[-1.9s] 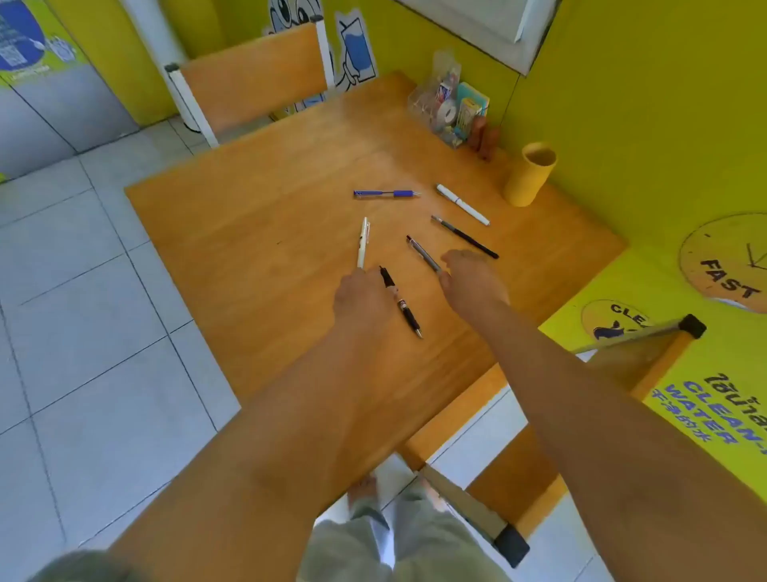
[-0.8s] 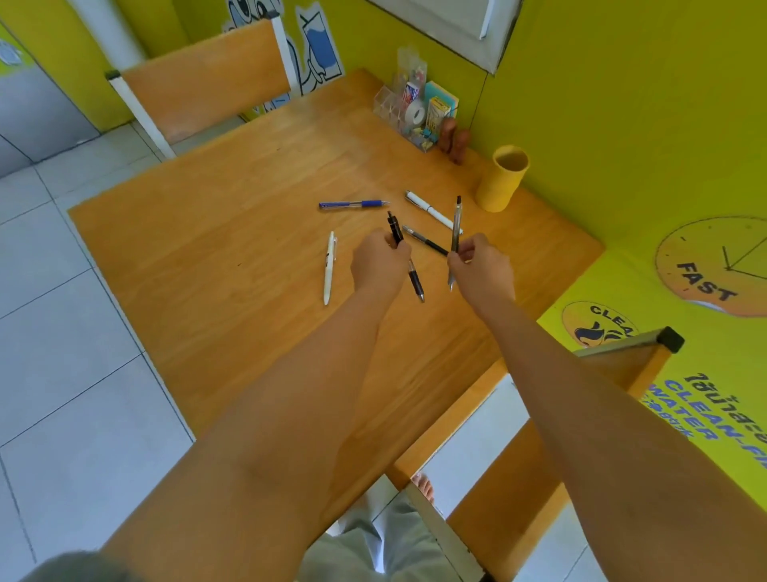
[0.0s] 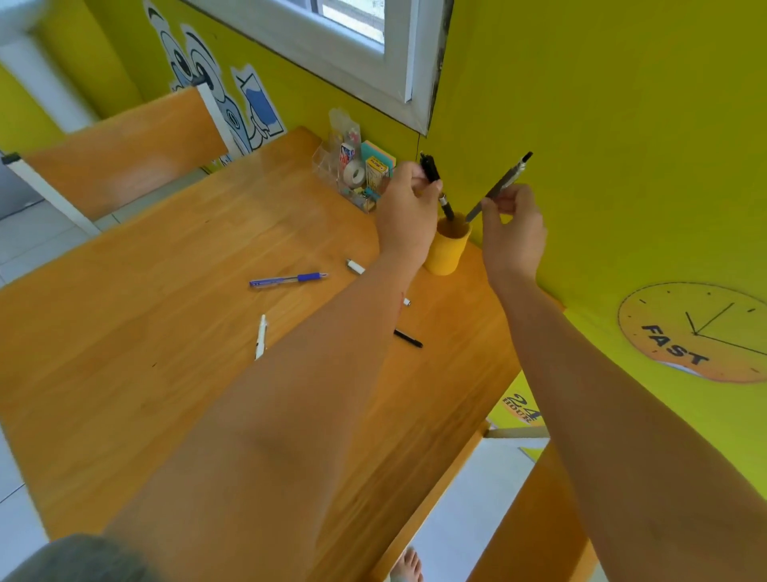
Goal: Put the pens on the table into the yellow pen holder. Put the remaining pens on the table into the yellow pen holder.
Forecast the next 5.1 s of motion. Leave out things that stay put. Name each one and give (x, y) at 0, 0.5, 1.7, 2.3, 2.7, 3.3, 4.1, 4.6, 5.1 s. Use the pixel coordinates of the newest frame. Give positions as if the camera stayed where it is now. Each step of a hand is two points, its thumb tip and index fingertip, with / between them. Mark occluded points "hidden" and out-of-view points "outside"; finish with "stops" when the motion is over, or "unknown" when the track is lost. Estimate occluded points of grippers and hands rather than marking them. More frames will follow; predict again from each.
silver-gray pen: (499, 187) (447, 204) (447, 204) (447, 204) (447, 204) (447, 204) (447, 204) hidden hidden
slim white click pen: (260, 340) (260, 340) (263, 337) (268, 329) (274, 304) (334, 298) (426, 195) (437, 205) (437, 205)
white capped pen: (358, 269) (358, 269) (358, 269) (356, 272) (361, 272) (407, 282) (470, 188) (458, 201) (458, 201)
thin black pen: (406, 338) (406, 338) (361, 313) (358, 275) (359, 278) (414, 289) (476, 191) (469, 204) (469, 204)
left hand: (436, 182)/(425, 184) (437, 205)/(429, 197) (262, 355)/(243, 339) (264, 337)/(248, 336) (269, 317)/(263, 317) (335, 292)/(324, 296) (431, 189)/(419, 196) (432, 209)/(421, 211) (357, 308)/(336, 276)
right hand: (488, 199)/(495, 199) (466, 220)/(471, 214) (378, 328)/(380, 310) (383, 287)/(384, 269) (390, 294)/(388, 274) (410, 282)/(414, 282) (469, 193)/(475, 190) (456, 220)/(476, 204) (423, 293)/(446, 263)

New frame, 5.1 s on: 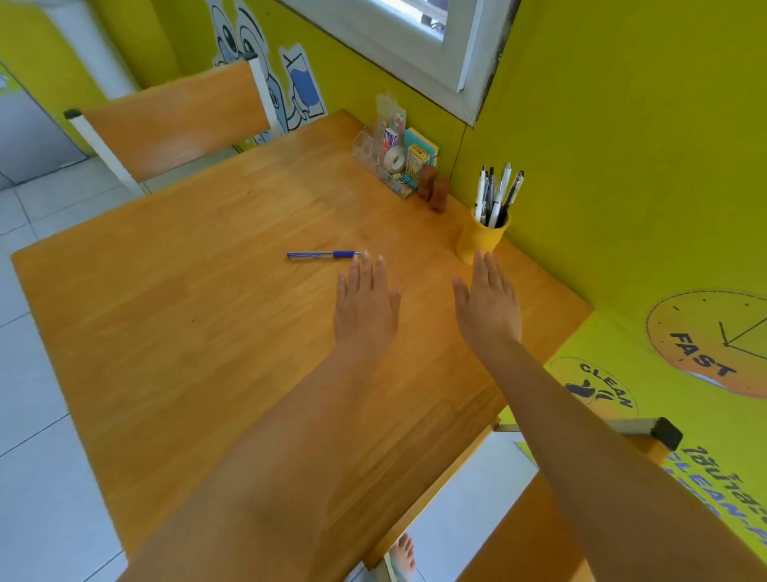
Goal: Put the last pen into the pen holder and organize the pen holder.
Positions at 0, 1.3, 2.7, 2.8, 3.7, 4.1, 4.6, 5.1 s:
blue pen: (325, 254) (315, 273) (537, 189) (522, 192) (507, 188) stops
left hand: (393, 285)/(375, 254) (291, 331)/(267, 306) (487, 254)/(453, 218) (491, 250)/(451, 211) (491, 242)/(474, 217) (491, 243)/(467, 214) (491, 243)/(472, 218) (491, 244)/(474, 218)
right hand: (459, 277)/(483, 251) (330, 272)/(330, 259) (531, 194)/(545, 188) (517, 202)/(527, 195) (471, 192)/(499, 179) (481, 186)/(501, 185) (480, 196)/(502, 198) (484, 196)/(503, 199)

